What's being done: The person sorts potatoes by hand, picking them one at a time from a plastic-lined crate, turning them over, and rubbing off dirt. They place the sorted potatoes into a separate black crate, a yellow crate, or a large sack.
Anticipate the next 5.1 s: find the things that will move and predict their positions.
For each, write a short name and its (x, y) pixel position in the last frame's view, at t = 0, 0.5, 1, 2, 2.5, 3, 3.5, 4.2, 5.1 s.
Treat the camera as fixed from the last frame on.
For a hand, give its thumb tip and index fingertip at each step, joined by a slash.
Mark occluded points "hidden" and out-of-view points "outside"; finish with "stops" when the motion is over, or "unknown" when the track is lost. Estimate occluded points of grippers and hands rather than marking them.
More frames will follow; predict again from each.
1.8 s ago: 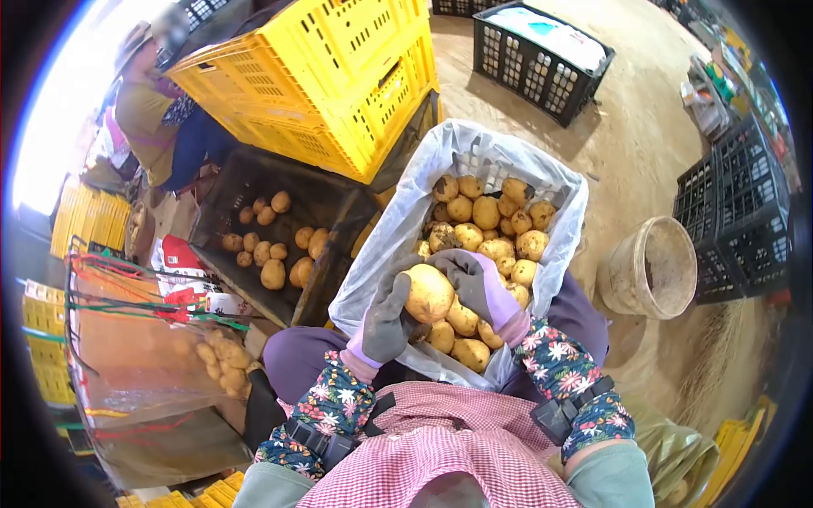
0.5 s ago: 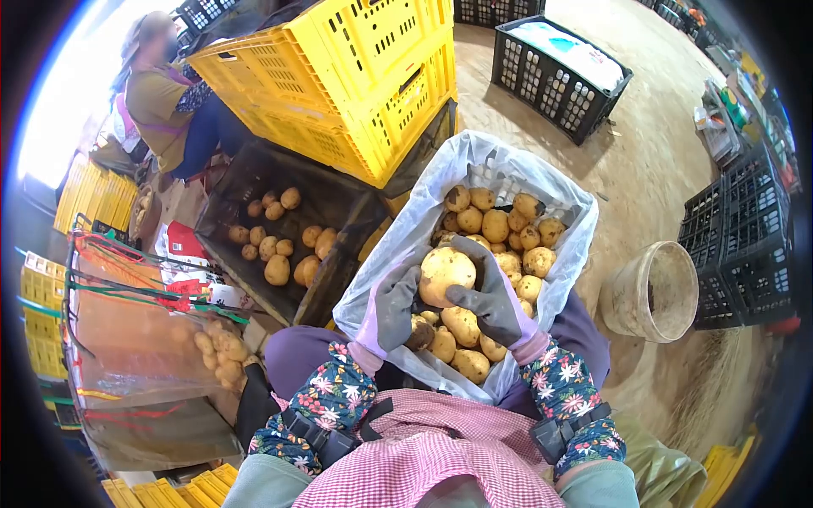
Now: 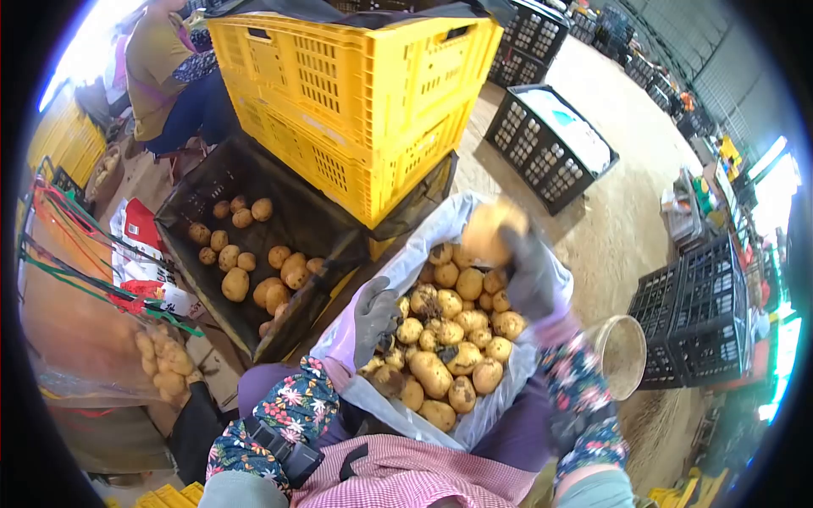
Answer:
smooth oval potato: (469, 283) (469, 283) (469, 283) (469, 283) (465, 283) (480, 312) (507, 109) hidden hidden
black mesh crate liner: (356, 11) (356, 11) (356, 11) (356, 11) (356, 11) (356, 11) (356, 11) outside (396, 13)
left hand: (391, 297)/(391, 287) (391, 306)/(391, 294) (419, 321)/(417, 310) (411, 323)/(411, 310) (419, 321)/(421, 307) (409, 319)/(411, 307) (387, 307)/(406, 302) (340, 7)/outside (359, 101)/(375, 76)
right hand: (503, 228)/(499, 199) outside (459, 279)/(474, 266) (460, 298)/(479, 281) (470, 275)/(480, 276) (518, 299)/(482, 288) (529, 101)/(511, 71) outside (527, 85)/(522, 78)

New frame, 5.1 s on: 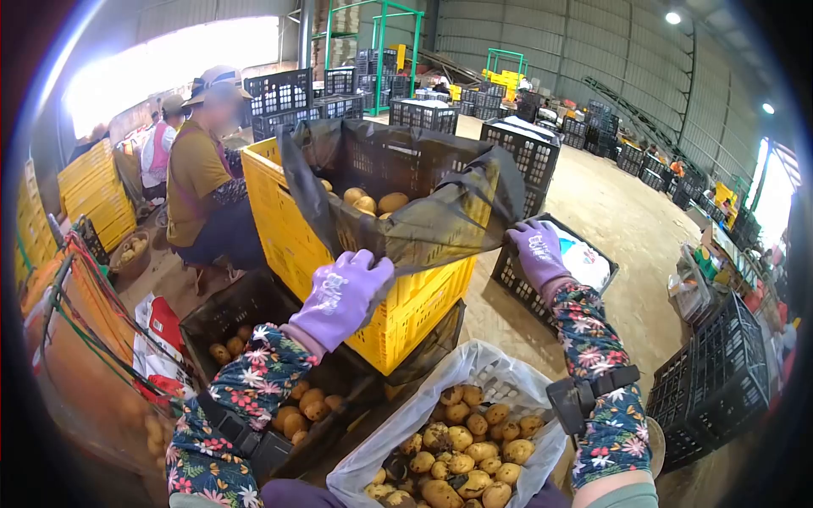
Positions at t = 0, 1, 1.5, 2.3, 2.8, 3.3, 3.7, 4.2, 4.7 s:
black mesh crate liner: (400, 203) (408, 281) stops
mud-patched oval potato: hidden (458, 427) (458, 427) (447, 459) (476, 446) (452, 469) (443, 463) (448, 464) (442, 478)
left hand: (374, 283)/(385, 263) (375, 348)/(366, 327) (426, 445)/(424, 432) (427, 442)/(429, 448) (450, 467)/(435, 450) (457, 491)/(453, 448) (461, 488)/(441, 440) (453, 491)/(440, 444) (454, 500)/(445, 452)
right hand: (516, 242)/(511, 236) (506, 319)/(505, 311) (471, 424)/(466, 413) (438, 476)/(449, 443) (485, 454)/(484, 424) (462, 456)/(465, 451) (470, 447)/(461, 437) (439, 476)/(455, 450) (453, 461)/(458, 469)

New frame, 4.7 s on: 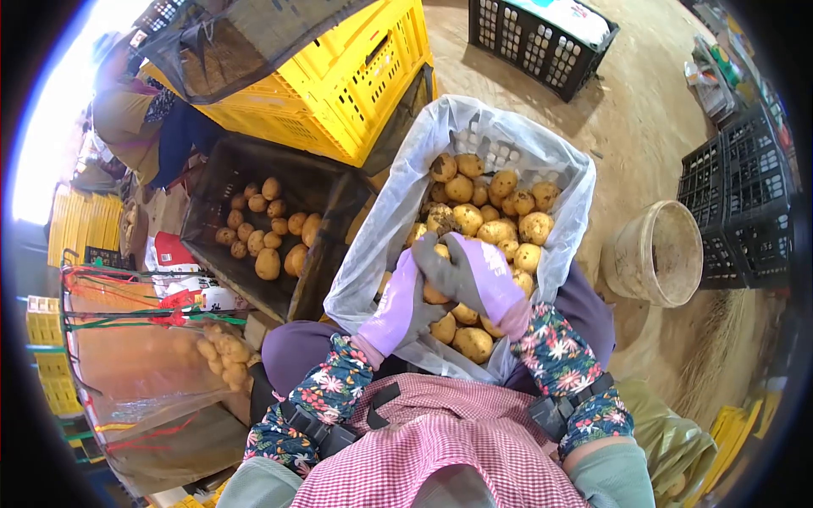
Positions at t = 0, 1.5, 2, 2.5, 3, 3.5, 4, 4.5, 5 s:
mud-patched oval potato: (437, 277) (280, 245) (268, 256) (286, 281) stops
oval yellow potato: (503, 185) (503, 185) (496, 180) (446, 249) (414, 270) (421, 269) (426, 265) (360, 242) (278, 245)
left hand: (452, 307)/(426, 241) (271, 227)/(280, 224) (263, 231)/(265, 228) (433, 276)/(405, 229) (432, 303)/(411, 241) (436, 300)/(413, 241) (381, 250)/(415, 263) (357, 251)/(362, 220) (280, 237)/(280, 236)
right hand: (431, 251)/(449, 261) (526, 184)/(524, 168) (494, 189)/(487, 174) (454, 258)/(444, 222) (430, 253)/(422, 232) (442, 243)/(430, 231) (417, 279)/(416, 238) (381, 212)/(373, 245) (449, 198)/(478, 188)

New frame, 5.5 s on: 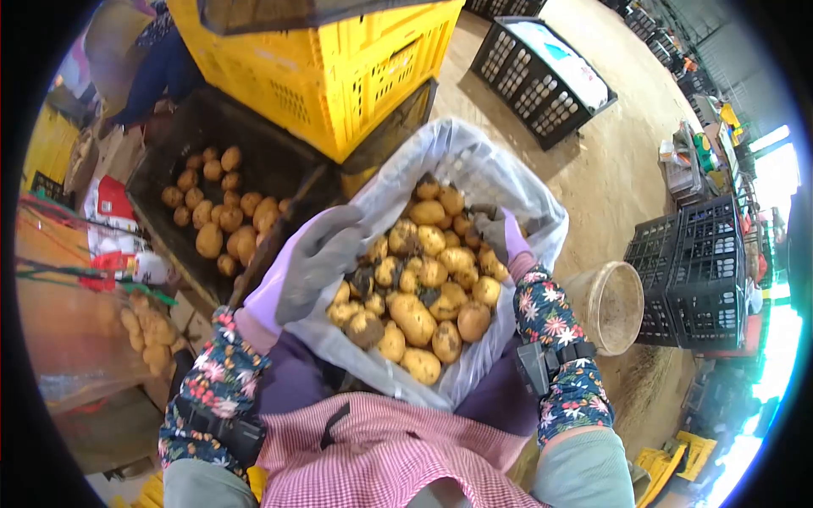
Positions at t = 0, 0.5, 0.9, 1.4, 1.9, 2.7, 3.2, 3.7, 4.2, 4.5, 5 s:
round brownish potato: (474, 320) (470, 326) (467, 320) (395, 302) (404, 311) (402, 302) (411, 311) (406, 309) (316, 218) (236, 256) (223, 255)
mud-spotted brownish potato: (446, 342) (446, 342) (446, 342) (446, 342) (446, 342) (446, 342) (446, 342) (446, 342) (446, 342) (442, 342) (438, 311)
left hand: (348, 235)/(360, 217) (370, 236)/(382, 228) (374, 272)/(380, 258) (359, 278)/(403, 276) (379, 292)/(410, 291) (403, 312)/(407, 282) (392, 289)/(412, 281) (404, 335)/(397, 269) (334, 237)/(326, 194) (240, 244)/(234, 235) (408, 359)/(397, 284)
right hand: (473, 216)/(469, 209) (471, 324)/(461, 310) (467, 321)/(467, 299) (391, 327)/(405, 266) (403, 328)/(414, 281) (420, 300)/(420, 269) (421, 287)/(411, 279) (415, 306)/(407, 277) (449, 262)/(445, 250) (440, 334)/(442, 319) (434, 341)/(445, 283)

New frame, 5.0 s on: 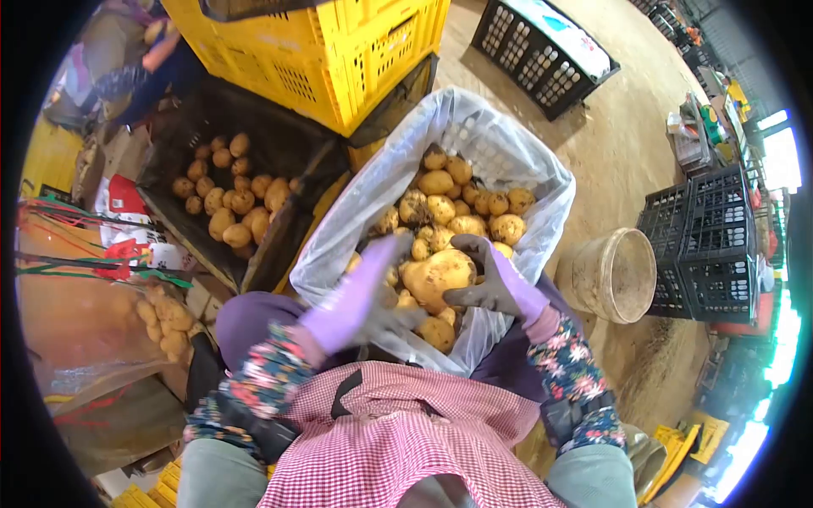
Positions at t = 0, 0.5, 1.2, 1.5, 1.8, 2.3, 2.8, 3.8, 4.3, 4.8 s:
mud-spotted brownish potato: (448, 271) (419, 269) (414, 276) (412, 275) (409, 276) (411, 259) (265, 192) (241, 245) stops
plump mud-streaked potato: (458, 264) (458, 264) (458, 264) (458, 264) (458, 264) (458, 264) (458, 264) (418, 264) (388, 244) (425, 256)
left hand: (419, 317)/(406, 242) (442, 302)/(407, 242) (390, 255)/(423, 268) (427, 296)/(413, 248) (412, 280)/(410, 252) (419, 291)/(379, 229) (268, 209)/(250, 168) (353, 178)/(354, 163) (352, 187)/(353, 175) (399, 248)/(431, 229)
right hand: (445, 300)/(454, 243) (455, 240)/(444, 237) (424, 287)/(420, 227) (432, 262)/(418, 245) (439, 253)/(415, 251) (412, 284)/(410, 246) (461, 254)/(464, 232) (401, 259)/(406, 237) (379, 236)/(374, 232) (413, 280)/(433, 214)

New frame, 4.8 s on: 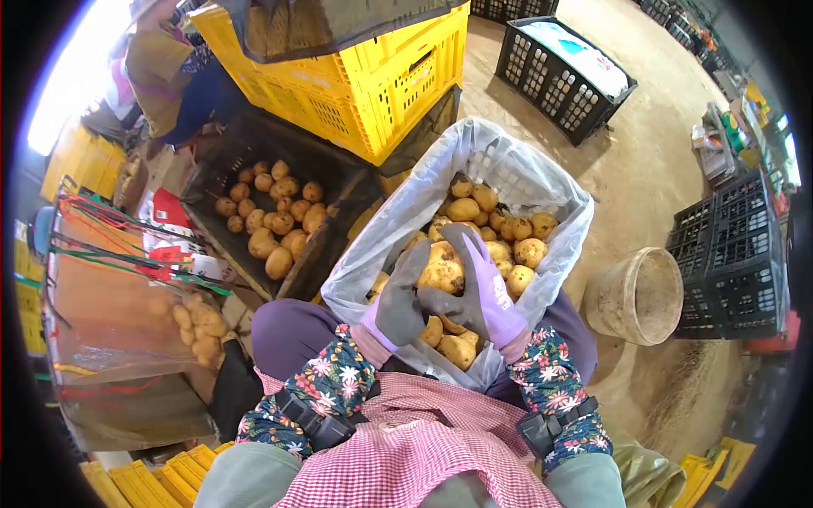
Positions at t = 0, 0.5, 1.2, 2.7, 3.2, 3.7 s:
plump mud-streaked potato: (440, 271) (446, 276) (430, 265) (347, 216) (274, 252) hidden
large long potato: (453, 323) (453, 323) (453, 323) (453, 323) (447, 303) (461, 263)
left hand: (414, 261)/(445, 247) (445, 280)/(455, 266) (405, 238)/(431, 241) (327, 196)/(353, 198) (262, 206)/(271, 203) (431, 271)/(416, 243)
right hand: (426, 291)/(445, 232) (466, 264)/(465, 242) (472, 253)/(460, 236) (476, 242)/(462, 244) (450, 302)/(458, 288) (487, 267)/(460, 240)

